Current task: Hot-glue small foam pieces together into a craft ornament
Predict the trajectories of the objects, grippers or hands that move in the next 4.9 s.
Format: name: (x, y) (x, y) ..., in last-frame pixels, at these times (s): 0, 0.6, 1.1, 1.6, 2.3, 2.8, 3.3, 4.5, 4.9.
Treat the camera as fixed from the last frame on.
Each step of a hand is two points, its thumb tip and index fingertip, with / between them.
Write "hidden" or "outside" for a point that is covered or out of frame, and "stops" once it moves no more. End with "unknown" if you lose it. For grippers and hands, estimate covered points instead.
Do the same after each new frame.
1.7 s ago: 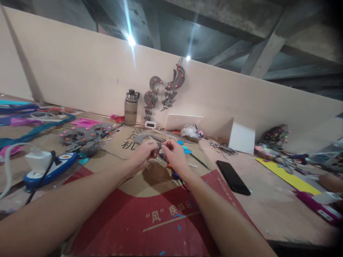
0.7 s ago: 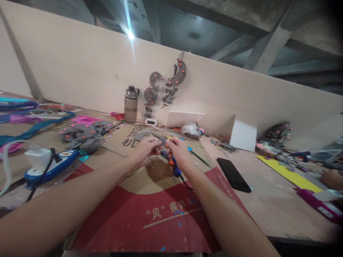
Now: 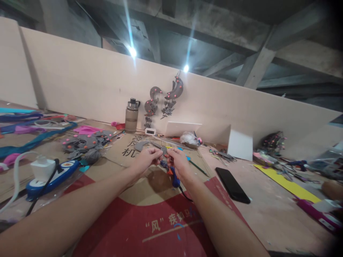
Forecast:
right hand: (167, 150)/(168, 155) (166, 150)/(167, 155) (166, 152)/(165, 152) (165, 154)/(164, 156) (165, 154)/(165, 156) (174, 146)/(171, 154) (168, 149)/(167, 151) (166, 155)/(165, 156) (163, 155)/(162, 154)

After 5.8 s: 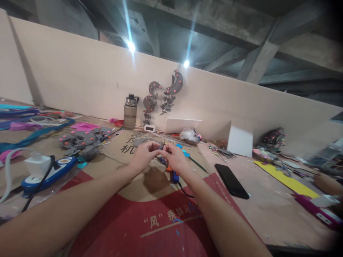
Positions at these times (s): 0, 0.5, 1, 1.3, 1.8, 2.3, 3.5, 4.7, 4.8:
left hand: (163, 151)/(162, 149) (159, 144)/(156, 144) (159, 147)/(155, 147) (160, 148)/(155, 150) (164, 150)/(161, 152) stops
right hand: (161, 152)/(165, 154) (161, 146)/(164, 150) (140, 171)/(144, 169) (163, 147)/(164, 148) (165, 147)/(165, 149) stops

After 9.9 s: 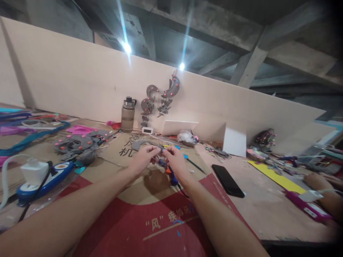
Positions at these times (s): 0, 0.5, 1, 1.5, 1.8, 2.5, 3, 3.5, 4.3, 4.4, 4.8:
small gray and blue foam piece: (161, 148) (162, 150) (162, 150) (161, 149) (161, 149) (143, 133) (140, 133) (148, 135) (149, 135) (149, 134) (152, 136)
orange-handled scissors: hidden hidden hidden hidden hidden (164, 152) (164, 152) (161, 150) (172, 143) (173, 143) (171, 155)
left hand: (161, 149)/(162, 154) (160, 150)/(158, 155) (162, 150)/(160, 154) (162, 148)/(160, 151) (161, 148)/(160, 151) (142, 134)/(141, 134) (141, 133)/(138, 134) (149, 136)/(147, 133) (149, 136)/(148, 137) (149, 136)/(147, 137) (152, 137)/(152, 137)
right hand: (163, 150)/(164, 153) (164, 148)/(163, 152) (165, 148)/(165, 153) (163, 151)/(163, 153) (165, 150)/(165, 153) (172, 145)/(172, 146) (179, 144)/(179, 145) (165, 151)/(166, 150) (171, 150)/(170, 139) (171, 153)/(169, 140) (168, 156)/(167, 146)

